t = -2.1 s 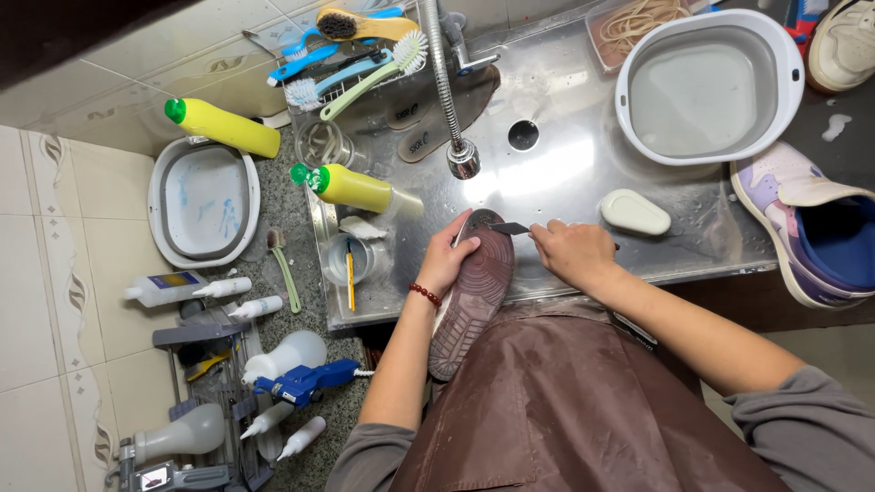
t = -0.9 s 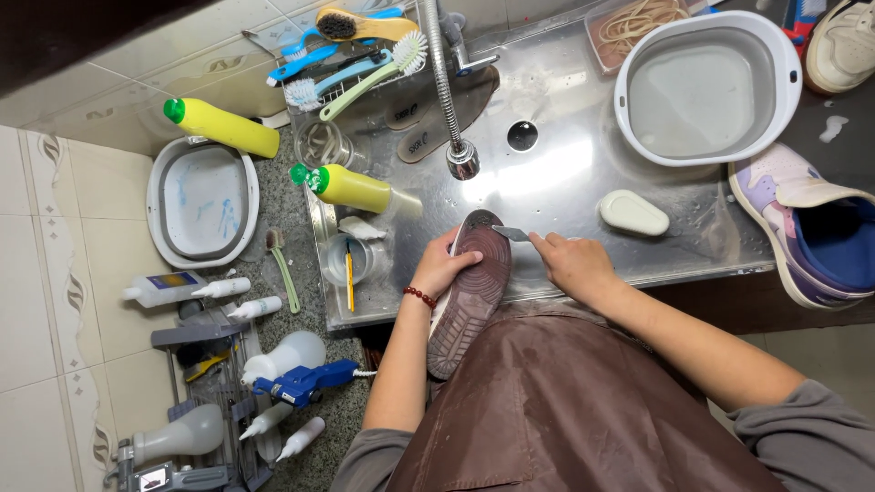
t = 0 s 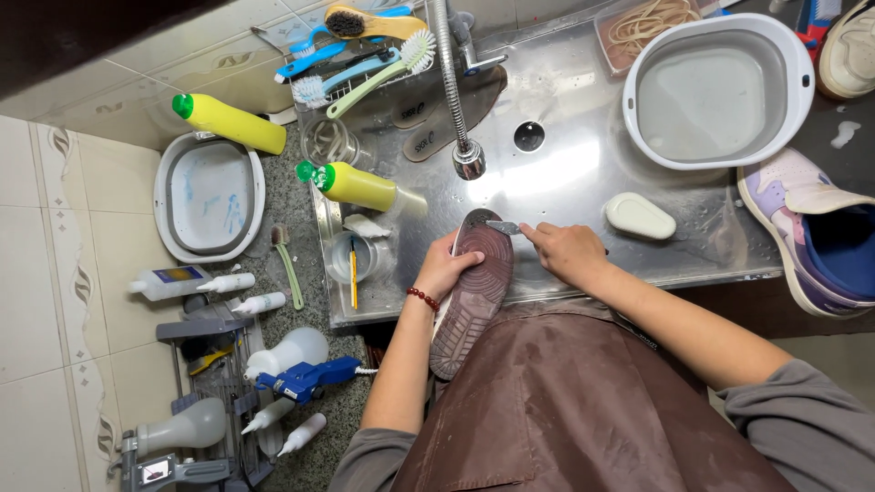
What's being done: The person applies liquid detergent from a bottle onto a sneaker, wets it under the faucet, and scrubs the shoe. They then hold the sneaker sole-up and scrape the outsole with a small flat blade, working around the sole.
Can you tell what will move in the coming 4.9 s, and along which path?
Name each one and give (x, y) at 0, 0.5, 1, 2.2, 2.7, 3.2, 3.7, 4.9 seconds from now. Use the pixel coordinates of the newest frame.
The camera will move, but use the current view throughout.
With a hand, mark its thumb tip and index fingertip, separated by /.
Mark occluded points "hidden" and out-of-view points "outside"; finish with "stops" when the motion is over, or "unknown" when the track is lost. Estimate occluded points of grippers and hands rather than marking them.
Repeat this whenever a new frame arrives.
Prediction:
small metal palette knife with dark handle: (526, 231) (523, 233) (533, 229) (535, 245) (527, 229) (542, 235) (548, 230) (545, 240)
right hand: (542, 245)/(521, 227) (526, 241)/(514, 227) (542, 241)/(528, 227) (532, 243)/(527, 237) (530, 237)/(519, 226) (544, 240)/(538, 233) (559, 245)/(543, 229) (547, 245)/(539, 237)

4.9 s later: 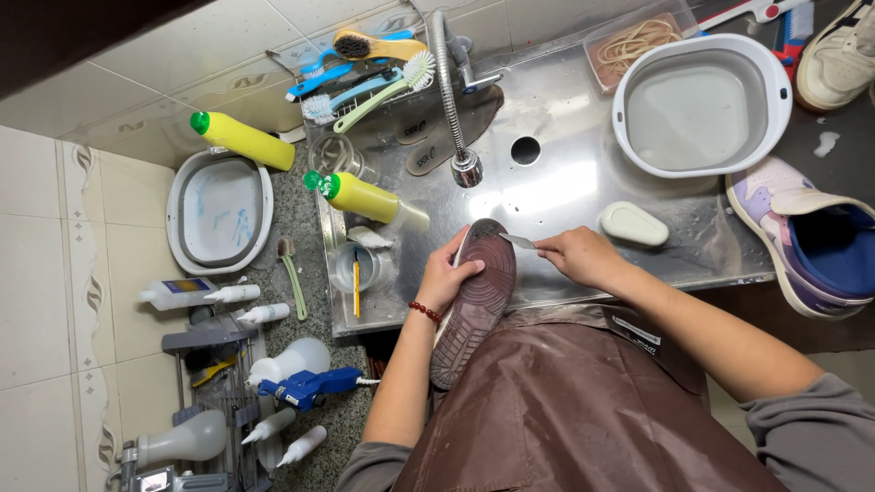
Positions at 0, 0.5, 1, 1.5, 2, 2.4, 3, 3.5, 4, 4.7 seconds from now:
sneaker with maroon sole: (476, 301) (473, 302) (473, 303) (480, 302) (476, 301) (474, 301) (475, 304) (490, 319) (478, 303) (482, 305)
small metal palette knife with dark handle: (539, 249) (534, 244) (530, 235) (523, 230) (523, 246) (536, 241) (532, 238) (502, 232) (537, 248) (525, 235)
left hand: (480, 267)/(472, 227) (478, 267)/(471, 226) (479, 269)/(471, 228) (487, 269)/(478, 229) (480, 265)/(473, 226) (478, 268)/(468, 227) (480, 270)/(473, 228) (512, 282)/(513, 250) (483, 269)/(475, 230) (486, 268)/(477, 230)
right hand: (541, 254)/(533, 246) (534, 250)/(526, 242) (532, 242)/(521, 235) (523, 235)/(522, 229) (521, 248)/(522, 252) (534, 243)/(536, 247) (528, 242)/(537, 245) (498, 233)/(505, 228) (541, 252)/(539, 245) (527, 235)/(527, 232)

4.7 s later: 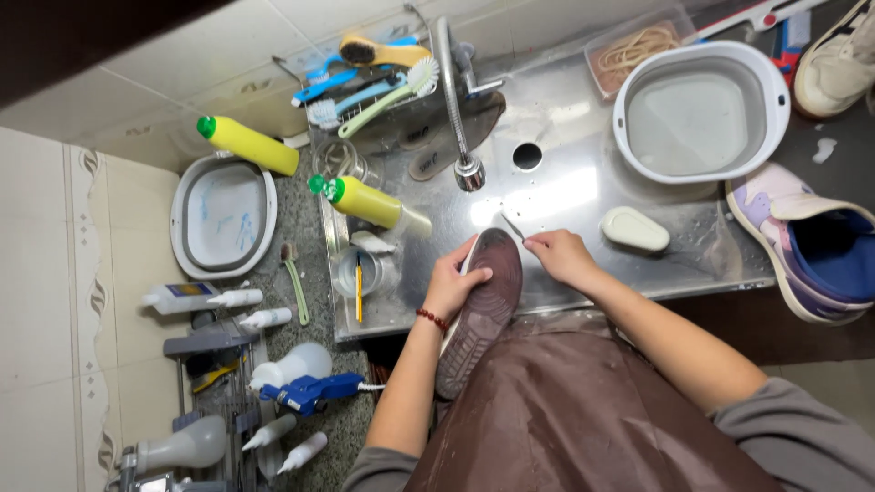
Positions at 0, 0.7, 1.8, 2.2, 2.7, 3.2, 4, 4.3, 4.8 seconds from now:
small metal palette knife with dark handle: (526, 241) (516, 252) (495, 269) (506, 253) (496, 268) (501, 273) (518, 262) (521, 248) (511, 261)
left hand: (487, 273)/(478, 235) (491, 276)/(478, 240) (477, 272)/(460, 239) (479, 276)/(464, 243) (479, 273)/(462, 244) (477, 274)/(460, 243) (477, 277)/(465, 241) stops
right hand: (529, 241)/(529, 238) (514, 255)/(514, 260) (495, 272)/(493, 286) (508, 248)/(504, 263) (494, 270)/(498, 281) (503, 273)/(509, 285) (515, 266)/(520, 271) (519, 253)/(528, 251) (510, 263)/(509, 262)

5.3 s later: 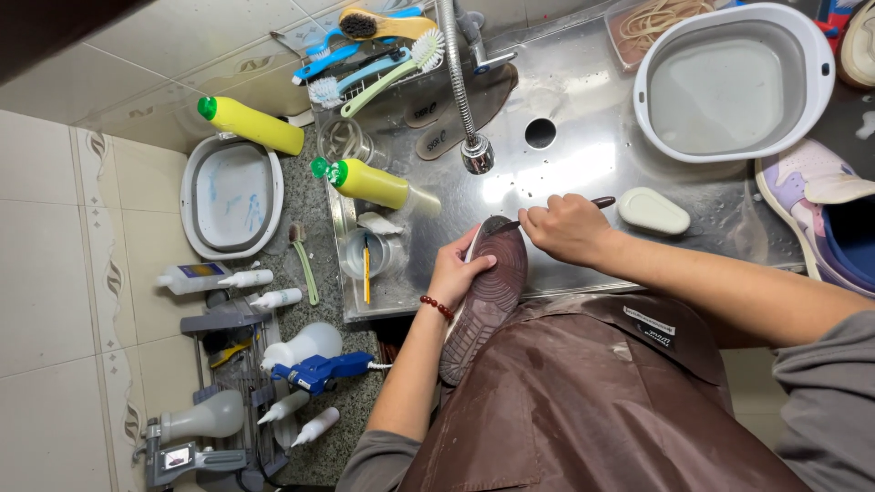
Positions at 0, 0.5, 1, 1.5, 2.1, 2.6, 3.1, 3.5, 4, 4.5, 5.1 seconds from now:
right hand: (541, 223)/(527, 209) (528, 237)/(520, 232) (556, 237)/(544, 222) (562, 235)/(551, 217) (564, 234)/(549, 217) (560, 231)/(547, 215) (547, 228)/(541, 223) (547, 228)/(537, 220) (557, 245)/(552, 235) stops

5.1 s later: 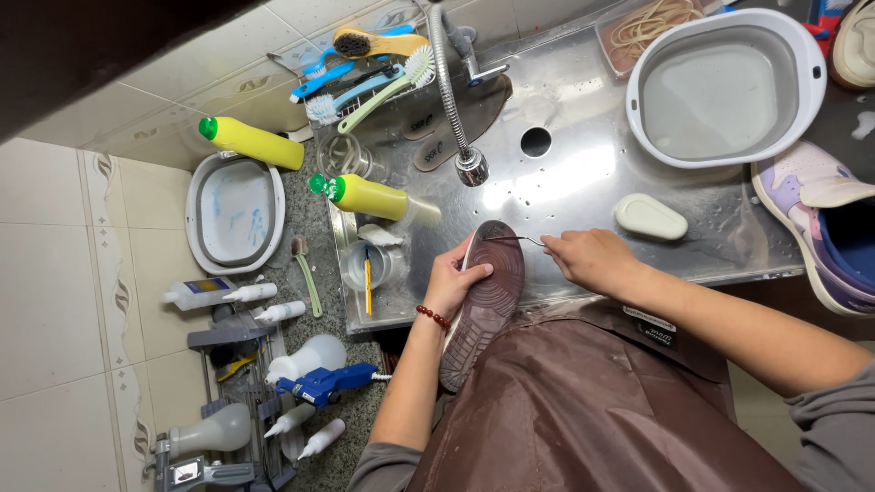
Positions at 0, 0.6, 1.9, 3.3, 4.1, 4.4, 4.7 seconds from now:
small metal palette knife with dark handle: (536, 242) (514, 235) (541, 244) (531, 255) (532, 241) (529, 253) (527, 251)
left hand: (491, 270)/(483, 230) (507, 271)/(504, 233) (497, 272)/(493, 234) (491, 269)/(485, 233) stops
right hand: (550, 254)/(546, 242) (527, 256)/(522, 245) (551, 249)/(552, 250) (538, 256)/(541, 259) (540, 242)/(543, 251) (537, 257)/(543, 263) (533, 256)/(535, 260)

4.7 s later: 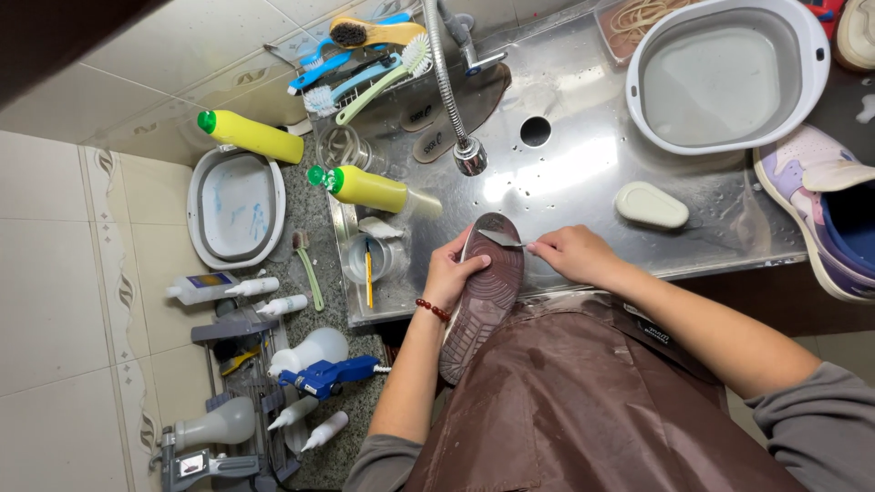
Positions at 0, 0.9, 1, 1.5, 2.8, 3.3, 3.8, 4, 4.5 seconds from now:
small metal palette knife with dark handle: (526, 246) (526, 247) (528, 240) (530, 253) (530, 249) (536, 243) (525, 235) (525, 214) (536, 239)
left hand: (488, 260)/(480, 224) (485, 265)/(476, 230) (496, 271)/(488, 235) (482, 264)/(474, 228) (478, 271)/(472, 231) (476, 268)/(469, 232) (492, 271)/(482, 235) (501, 271)/(495, 234) (486, 263)/(482, 228)
right hand: (531, 250)/(534, 255) (533, 252)/(539, 256) (528, 243)/(534, 251) (537, 259)/(540, 260) (536, 255)/(538, 254) (543, 251)/(546, 250) (534, 247)/(541, 243) (532, 230)/(536, 224) (544, 247)/(547, 247)

